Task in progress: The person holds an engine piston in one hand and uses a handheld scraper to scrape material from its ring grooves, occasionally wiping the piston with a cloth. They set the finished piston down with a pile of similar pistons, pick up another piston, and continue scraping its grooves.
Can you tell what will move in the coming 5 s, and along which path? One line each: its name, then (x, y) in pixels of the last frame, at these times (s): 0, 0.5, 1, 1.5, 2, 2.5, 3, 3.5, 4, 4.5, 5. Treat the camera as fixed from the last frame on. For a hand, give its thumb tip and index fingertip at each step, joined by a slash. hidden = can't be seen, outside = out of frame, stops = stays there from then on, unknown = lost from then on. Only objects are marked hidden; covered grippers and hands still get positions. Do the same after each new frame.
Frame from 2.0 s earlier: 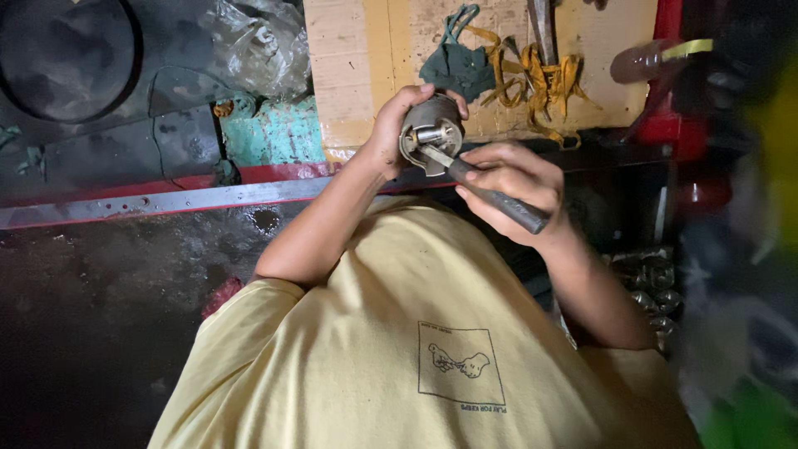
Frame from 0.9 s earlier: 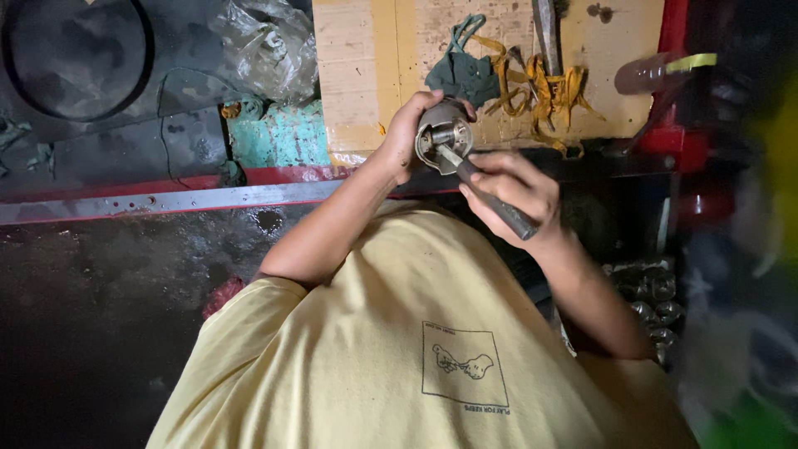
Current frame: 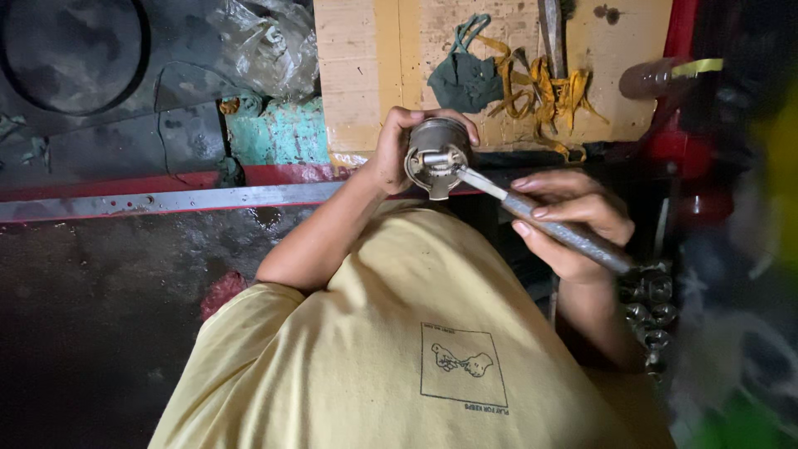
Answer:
metal engine piston: (438, 156) (451, 148) (455, 150) (459, 152) (463, 129) (462, 125) (468, 140) (458, 148) (461, 146) (453, 148) (447, 141)
handheld metal scraper: (544, 220) (548, 194) (536, 175) (529, 186) (562, 197) (579, 204) (512, 218) (510, 221) (502, 223) (503, 217) (517, 216)
left hand: (420, 107)/(471, 135) (442, 91)/(483, 123) (451, 109)/(474, 147) (459, 112)/(480, 147) (441, 92)/(480, 98) (430, 95)/(478, 85) (446, 108)/(479, 111) (432, 118)/(472, 112) (432, 117)/(471, 110) (429, 115)/(471, 114) (420, 108)/(464, 105)
right hand: (514, 219)/(544, 211) (517, 186)/(541, 183) (501, 163)/(530, 164) (499, 174)/(526, 177) (540, 196)/(574, 187) (555, 195)/(596, 194) (488, 214)/(508, 212) (487, 211)/(511, 216) (482, 213)/(503, 217) (480, 213)/(502, 215) (492, 209)/(516, 213)

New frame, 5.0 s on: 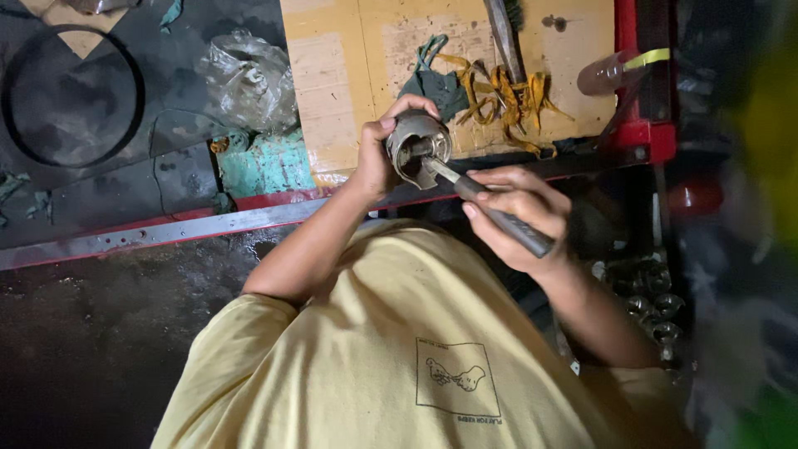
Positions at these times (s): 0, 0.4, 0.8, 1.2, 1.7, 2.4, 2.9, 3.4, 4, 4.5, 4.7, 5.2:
metal engine piston: (419, 147) (424, 153) (414, 157) (414, 156) (419, 154) (431, 166) (431, 158) (437, 158) (439, 168) (454, 183) (453, 177) (466, 160)
handheld metal scraper: (489, 206) (471, 212) (462, 207) (466, 210) (500, 210) (473, 216) (470, 212) (473, 211) (483, 219) (481, 234) (488, 231) (515, 221)
left hand: (388, 119)/(431, 113) (394, 121)/(436, 122) (391, 123)/(429, 127) (395, 122)/(434, 128) (395, 118)/(438, 126) (410, 137)/(444, 138) (411, 137)/(441, 133) (418, 129)/(450, 132) (419, 141)/(453, 144) (438, 150)/(473, 159) (434, 144)/(468, 151) (449, 126)/(484, 134)
right hand: (465, 202)/(486, 202) (453, 206)/(475, 205) (444, 205)/(463, 203) (448, 210)/(467, 205) (479, 213)/(501, 203) (453, 209)/(471, 207) (451, 215)/(465, 214) (455, 204)/(473, 206) (463, 213)/(480, 213) (466, 232)/(481, 228) (472, 227)/(490, 227) (496, 220)/(511, 217)

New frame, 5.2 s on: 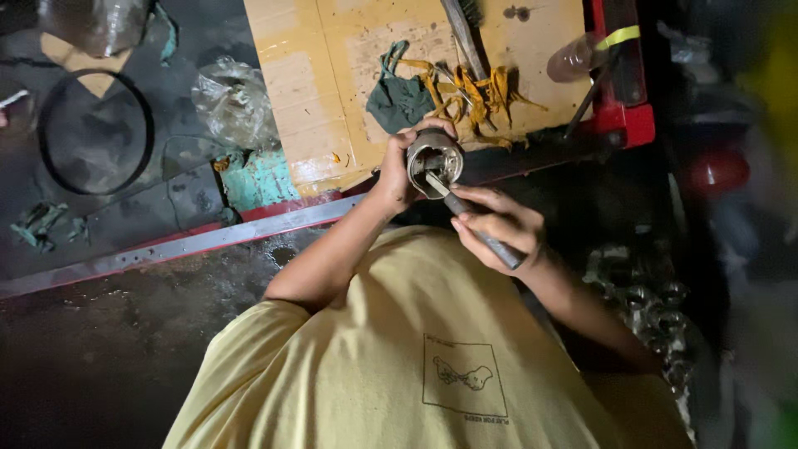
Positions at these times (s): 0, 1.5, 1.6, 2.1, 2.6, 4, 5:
metal engine piston: (434, 162) (447, 181) (438, 178) (449, 181) (453, 186) (414, 180) (425, 180)
handheld metal scraper: (474, 221) (490, 229) (499, 225) (500, 221) (507, 229) (553, 199) (490, 209)
left hand: (412, 131)/(451, 134) (428, 149)/(458, 152) (424, 150)/(456, 154) (434, 147)/(465, 154) (439, 150)/(468, 160) (388, 151)/(427, 150) (394, 163)/(426, 149)
right hand: (457, 220)/(468, 217) (475, 228)/(484, 227) (480, 232)/(487, 227) (484, 227)/(497, 222) (485, 233)/(499, 232) (552, 208)/(558, 186) (469, 209)/(483, 203)

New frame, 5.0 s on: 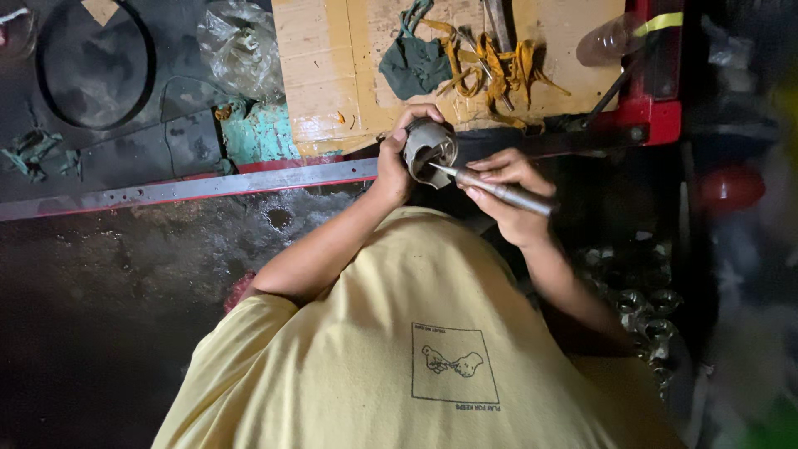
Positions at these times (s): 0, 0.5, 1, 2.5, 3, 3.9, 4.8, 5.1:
metal engine piston: (430, 152) (391, 127) (401, 118) (416, 93) (430, 106) (425, 108) (422, 116) (423, 116)
handheld metal scraper: (493, 188) (494, 132) (493, 94) stops
small orange cloth: (521, 62) (521, 62) (521, 62) (551, 85) (448, 130) hidden hidden hidden
left hand: (400, 129)/(435, 120) (366, 107)/(390, 93) (377, 91)/(401, 76) (384, 69)/(415, 53) (395, 92)/(431, 70) (400, 111)/(419, 74) (398, 115)/(418, 82) (402, 118)/(424, 83)
right hand: (471, 187)/(487, 182) (519, 131)/(516, 120) (490, 78)/(517, 52) (558, 86)/(561, 76) (449, 148)/(444, 120) (433, 170)/(437, 128) (430, 167)/(432, 135) (440, 182)/(419, 146)

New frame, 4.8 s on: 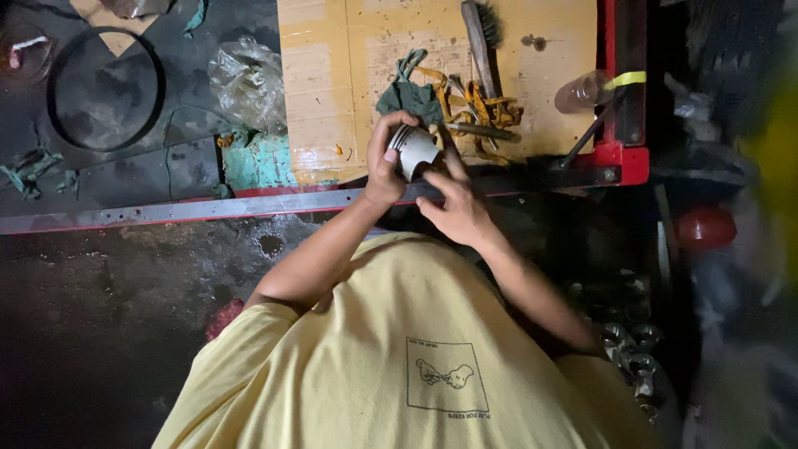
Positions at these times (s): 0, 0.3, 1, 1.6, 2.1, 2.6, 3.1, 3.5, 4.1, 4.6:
metal engine piston: (414, 151) (415, 152) (420, 153) (406, 148) (408, 166) (424, 175) (429, 171) (432, 171) (432, 166) (438, 159)
small orange cloth: hidden hidden (429, 204) (470, 163) (506, 171) (468, 188) (449, 190) (440, 193) (438, 196) (476, 166)
left hand: (391, 150)/(411, 121) (395, 152)/(416, 122) (401, 151)/(418, 123) (374, 138)/(399, 116) (379, 139)/(417, 133) (394, 155)/(432, 141) (406, 166)/(429, 141) (409, 167)/(431, 138) (412, 161)/(430, 136) (427, 154)/(429, 131)
right hand: (420, 198)/(423, 169) (429, 213)/(410, 178) (423, 201)/(424, 182) (463, 175)/(461, 157) (500, 198)/(501, 174) (454, 207)/(454, 185) (410, 239)/(427, 194) (427, 228)/(425, 195) (436, 202)/(430, 192) (478, 172)/(470, 161)

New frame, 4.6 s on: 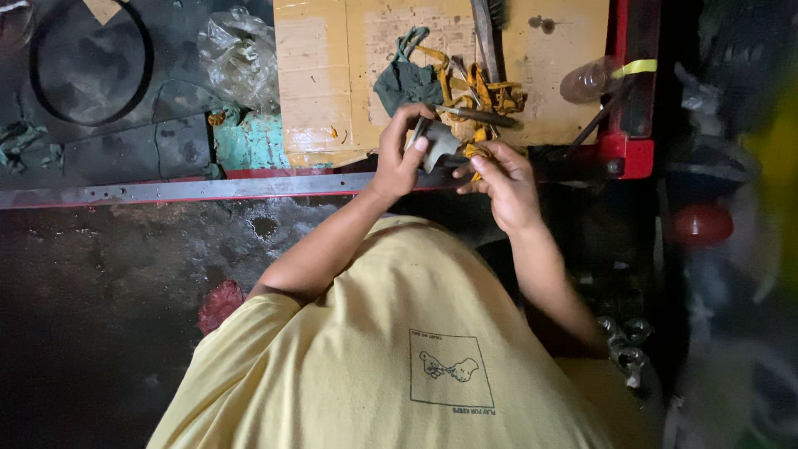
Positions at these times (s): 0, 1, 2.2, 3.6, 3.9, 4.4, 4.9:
metal engine piston: (436, 145) (411, 126) (424, 142) (424, 139) (425, 130) (419, 142) (420, 151)
small orange cloth: (475, 153) (521, 131) (438, 153) (482, 155) (492, 141) (499, 136) (508, 149)
left hand: (426, 140)/(429, 115) (386, 111)/(405, 95) (416, 135)/(426, 116) (392, 114)/(417, 101) (392, 104)/(427, 97) (394, 107)/(431, 111) (395, 109)/(437, 122)
right hand: (477, 160)/(469, 148) (523, 139)/(521, 130) (445, 155)/(443, 140) (483, 151)/(485, 137) (506, 138)/(512, 128) (518, 142)/(522, 118) (519, 150)/(527, 133)

